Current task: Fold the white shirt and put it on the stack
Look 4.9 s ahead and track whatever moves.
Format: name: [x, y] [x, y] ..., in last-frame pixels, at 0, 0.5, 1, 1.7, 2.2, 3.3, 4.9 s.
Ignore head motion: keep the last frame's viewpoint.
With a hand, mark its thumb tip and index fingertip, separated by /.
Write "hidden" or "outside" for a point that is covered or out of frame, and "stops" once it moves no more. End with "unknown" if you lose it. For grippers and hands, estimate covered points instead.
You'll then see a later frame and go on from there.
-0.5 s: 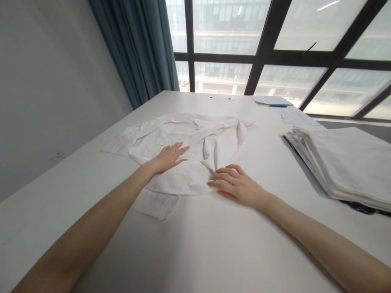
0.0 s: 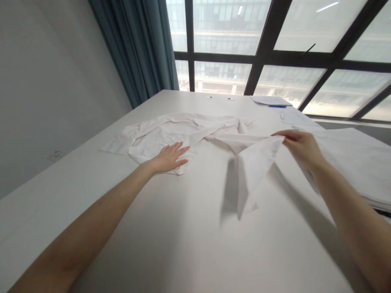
white button-up shirt: [189, 137] [199, 142] [200, 143] [202, 143] [203, 145] [213, 164] [215, 170]
left hand: [186, 160]/[187, 148] [200, 171]/[199, 155] [197, 167]/[199, 154] unknown
right hand: [276, 139]/[272, 139] [289, 154]/[291, 145] [263, 168]/[268, 158] [312, 138]/[314, 137] [323, 143]/[317, 139] [263, 151]/[259, 147] [256, 158]/[256, 148]

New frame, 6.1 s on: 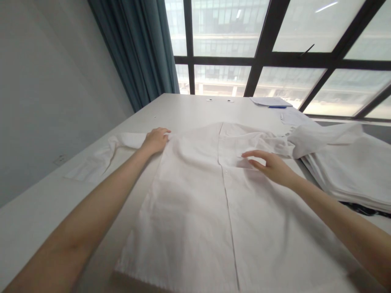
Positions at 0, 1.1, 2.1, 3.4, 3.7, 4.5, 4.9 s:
left hand: [167, 135]/[170, 133] [201, 159]/[197, 147] [200, 136]/[193, 132] [217, 148]/[219, 148] [221, 148]/[221, 146] [211, 141]/[211, 139] [226, 151]/[228, 154]
right hand: [249, 160]/[242, 157] [258, 164]/[257, 157] [240, 133]/[236, 130] [231, 136]/[234, 132] [233, 136]/[236, 130] [231, 137]/[232, 134] [235, 132]/[239, 129]

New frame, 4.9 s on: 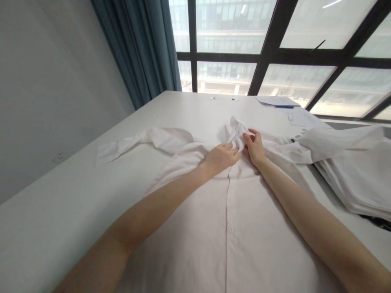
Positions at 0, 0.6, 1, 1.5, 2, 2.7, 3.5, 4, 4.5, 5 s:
left hand: [234, 156]/[235, 158] [229, 146]/[229, 146] [233, 154]/[232, 152] [203, 121]/[206, 119] [194, 136]/[198, 138] [180, 118]/[182, 116] [190, 138]/[199, 131] [188, 136]/[193, 134] [196, 132]/[201, 127] [210, 149]/[211, 141]
right hand: [243, 134]/[247, 131] [256, 132]/[254, 134] [259, 131]/[254, 132] [235, 141]/[233, 138] [231, 149]/[227, 143] [234, 148]/[230, 144] [250, 134]/[245, 132] [263, 143]/[258, 140] [247, 145]/[243, 144] [249, 141]/[247, 139]

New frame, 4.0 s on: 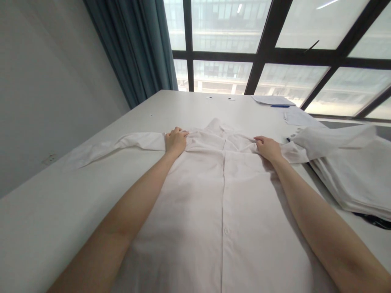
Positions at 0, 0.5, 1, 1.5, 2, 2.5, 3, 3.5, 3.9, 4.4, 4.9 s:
white button-up shirt: [223, 203] [224, 203] [222, 207] [222, 206] [218, 204] [217, 194] [219, 185] stops
left hand: [184, 136]/[189, 134] [192, 132]/[197, 127] [207, 149]/[208, 141] [207, 144]/[207, 138] [207, 147]/[207, 138] [208, 138]/[206, 133] [193, 124]/[196, 124] [168, 132]/[166, 134] [163, 123]/[157, 125] [154, 142]/[155, 137] [164, 125]/[163, 125]
right hand: [259, 142]/[255, 140] [244, 145]/[240, 144] [246, 141]/[244, 139] [253, 159]/[246, 155] [245, 146]/[241, 143] [233, 138]/[232, 133] [243, 134]/[241, 132] [226, 141]/[221, 137] stops

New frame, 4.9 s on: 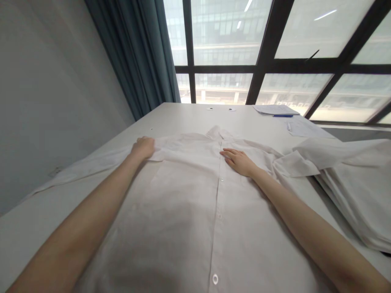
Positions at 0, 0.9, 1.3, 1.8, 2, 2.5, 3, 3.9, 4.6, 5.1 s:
white button-up shirt: [217, 210] [218, 211] [218, 212] [217, 211] [217, 211] [217, 211] [217, 210] [218, 205] [220, 201] [219, 201]
left hand: [161, 142]/[161, 141] [203, 155]/[201, 147] [200, 154]/[199, 147] [192, 151]/[192, 146] [193, 151]/[191, 144] [188, 149]/[189, 142] [209, 147]/[207, 140] [213, 143]/[208, 137] [213, 142]/[212, 138] [210, 140]/[207, 134]
right hand: [226, 159]/[220, 153] [261, 150]/[262, 148] [257, 152]/[256, 147] [232, 156]/[229, 151] [232, 156]/[229, 150] [245, 152]/[245, 146] [249, 151]/[249, 145] [244, 138]/[245, 136] [238, 136]/[246, 125] [245, 138]/[238, 136]

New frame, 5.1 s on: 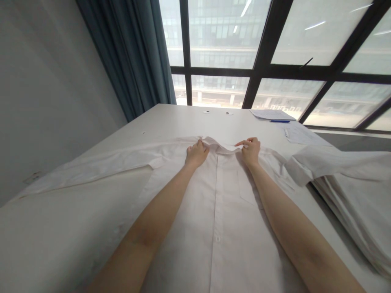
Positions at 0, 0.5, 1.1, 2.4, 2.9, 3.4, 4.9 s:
left hand: [207, 147]/[203, 140] [206, 144]/[208, 143] [205, 148]/[208, 144] [214, 155]/[216, 147] [212, 152]/[211, 146] [205, 154]/[215, 145] [211, 144]/[211, 149]
right hand: [245, 147]/[237, 144] [241, 145]/[237, 142] [239, 146]/[236, 144] [226, 155]/[226, 147] [233, 153]/[229, 147] [229, 155]/[224, 150] [225, 156]/[220, 153]

